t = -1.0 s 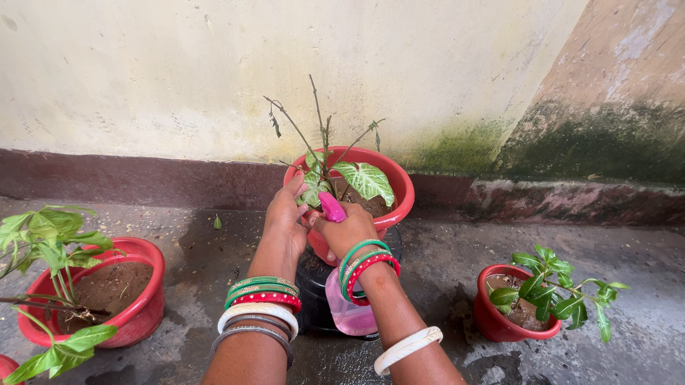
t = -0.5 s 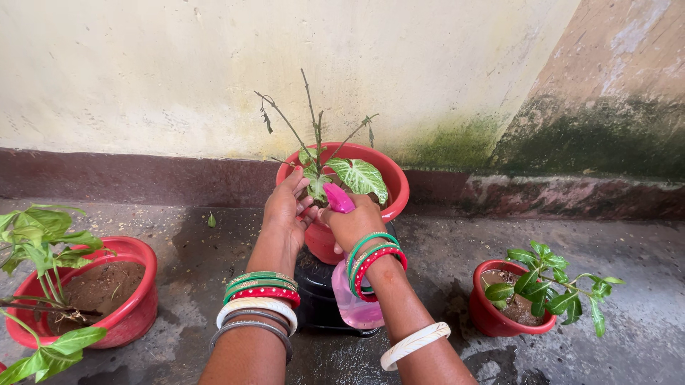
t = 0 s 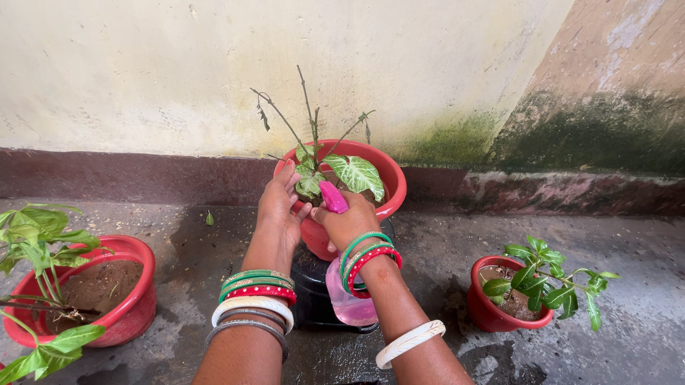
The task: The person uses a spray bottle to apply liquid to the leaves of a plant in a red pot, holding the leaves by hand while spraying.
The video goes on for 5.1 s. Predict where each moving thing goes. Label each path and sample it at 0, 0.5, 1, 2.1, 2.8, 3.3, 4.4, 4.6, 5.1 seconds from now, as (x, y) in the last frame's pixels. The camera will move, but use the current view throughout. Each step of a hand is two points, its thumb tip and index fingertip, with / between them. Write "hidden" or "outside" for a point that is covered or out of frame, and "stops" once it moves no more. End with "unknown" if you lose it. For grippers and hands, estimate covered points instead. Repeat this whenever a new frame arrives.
pink spray bottle: (342, 275) (343, 275) (345, 275) (336, 279) (373, 272) (382, 271) (367, 268) (364, 269) (359, 268)
left hand: (289, 163)/(294, 170) (286, 162)/(290, 163) (279, 163)/(286, 167) (278, 157)/(285, 159) (345, 163)/(352, 169) (341, 169)/(348, 176) (324, 166)/(335, 171) (326, 168)/(335, 171) (322, 166)/(328, 163)
right hand: (314, 211)/(323, 213) (315, 209)/(326, 211) (315, 210)/(327, 212) (305, 215)/(320, 215) (351, 202)/(359, 204) (360, 204)/(368, 206) (344, 203)/(349, 201) (341, 202)/(347, 198) (333, 204)/(342, 202)

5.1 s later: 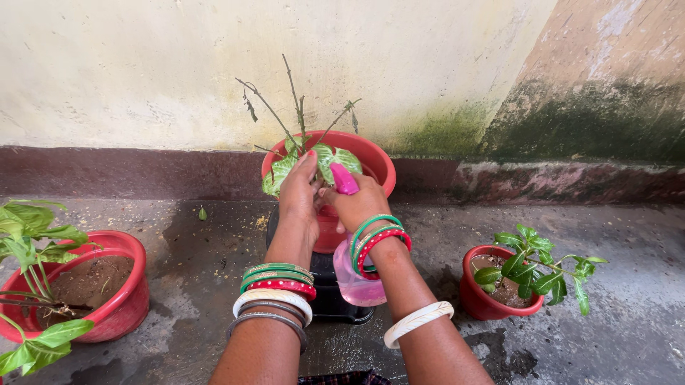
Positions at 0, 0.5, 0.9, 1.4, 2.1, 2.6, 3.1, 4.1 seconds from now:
pink spray bottle: (350, 257) (340, 263) (333, 266) (330, 264) (314, 258) (215, 280) (205, 306) hidden
left hand: (312, 156)/(318, 154) (270, 165)/(276, 163) (268, 162)/(279, 168) (266, 156)/(275, 158) (255, 168)/(266, 170) (191, 222)/(202, 230) (191, 259)/(199, 264) (200, 275)/(197, 291)
right hand: (323, 194)/(332, 191) (307, 201)/(319, 202) (300, 203)/(311, 202) (298, 202)/(309, 201) (278, 207)/(288, 199) (190, 248)/(198, 233) (189, 293)/(195, 262) (197, 319)/(205, 301)

